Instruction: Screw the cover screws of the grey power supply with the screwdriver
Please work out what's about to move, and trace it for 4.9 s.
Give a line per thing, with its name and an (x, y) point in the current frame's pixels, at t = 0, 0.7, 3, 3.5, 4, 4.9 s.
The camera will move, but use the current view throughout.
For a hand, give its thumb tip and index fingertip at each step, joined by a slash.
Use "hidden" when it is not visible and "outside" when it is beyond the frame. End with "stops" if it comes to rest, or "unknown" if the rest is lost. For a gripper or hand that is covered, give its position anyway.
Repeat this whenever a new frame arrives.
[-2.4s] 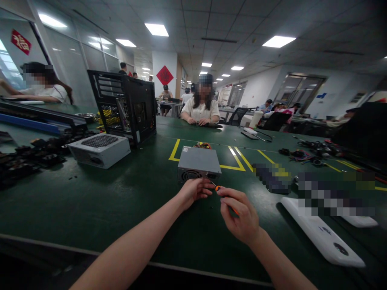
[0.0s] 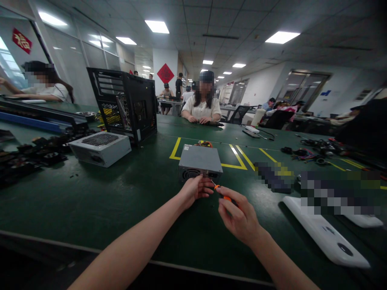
grey power supply: (201, 162) (201, 162) (90, 174) (94, 175) (182, 165) (197, 165)
orange and black screwdriver: (223, 194) (221, 196) (118, 164) (129, 165) (211, 166) (240, 181)
left hand: (203, 175)/(213, 181) (203, 174)/(213, 181) (90, 197)/(89, 185) (97, 199)/(95, 186) (183, 188)/(182, 179) (218, 212)/(222, 208)
right hand: (221, 204)/(217, 203) (221, 205)/(215, 200) (100, 171)/(110, 148) (111, 170)/(120, 147) (200, 152)/(199, 153) (238, 163)/(241, 158)

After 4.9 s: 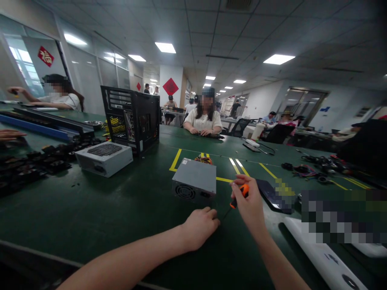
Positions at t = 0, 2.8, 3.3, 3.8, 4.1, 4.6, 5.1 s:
orange and black screwdriver: (236, 200) hidden hidden outside (208, 253) (217, 254) (220, 254)
small screw: hidden (209, 226) (207, 248) (192, 219) (198, 200) (207, 201) (210, 205)
left hand: (214, 231)/(218, 228) (207, 228)/(211, 218) (204, 249)/(211, 237) (191, 219)/(194, 210) (199, 202)/(198, 196) (207, 199)/(208, 196) (208, 201)/(210, 202)

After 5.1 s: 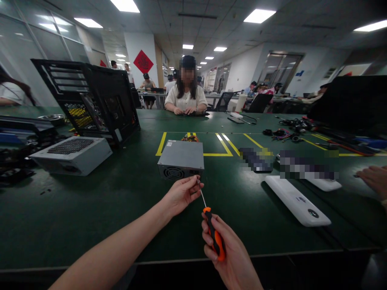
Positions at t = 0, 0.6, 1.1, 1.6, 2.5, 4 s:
orange and black screwdriver: (210, 222) (207, 221) (208, 214) (205, 210) hidden (220, 200)
left hand: (196, 178)/(198, 178) (195, 176)/(200, 178) (192, 180)/(198, 182) (189, 175)/(192, 175) (178, 170)/(177, 162) (184, 178)/(189, 174)
right hand: (212, 217)/(205, 217) (209, 217)/(200, 215) (208, 212)/(203, 208) (206, 208)/(202, 205) unknown

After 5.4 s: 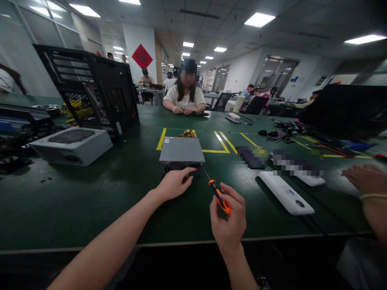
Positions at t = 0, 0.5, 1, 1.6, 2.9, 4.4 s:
orange and black screwdriver: (216, 191) (213, 192) (215, 193) (212, 196) (204, 195) (202, 192)
left hand: (192, 178)/(197, 170) (194, 181)/(199, 173) (194, 181)/(199, 171) (195, 182)/(200, 169) (194, 184)/(198, 184) unknown
right hand: (215, 199)/(219, 194) (211, 202)/(213, 197) (213, 201)/(216, 194) (209, 203)/(211, 195) (204, 202)/(200, 197) (205, 203)/(197, 207)

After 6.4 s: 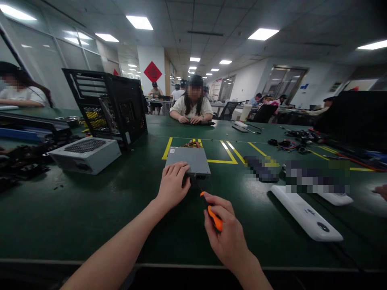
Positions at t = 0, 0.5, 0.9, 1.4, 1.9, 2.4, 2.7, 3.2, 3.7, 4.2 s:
orange and black screwdriver: (208, 206) (215, 199) (209, 205) (212, 206) (211, 209) stops
right hand: (210, 213)/(208, 207) (213, 208)/(216, 201) (206, 215)/(204, 212) (214, 214)/(212, 213) (212, 219)/(208, 208) (211, 218)/(207, 206) (211, 219)/(205, 207) (207, 216)/(202, 207) (208, 217)/(199, 212) (207, 217)/(203, 214)

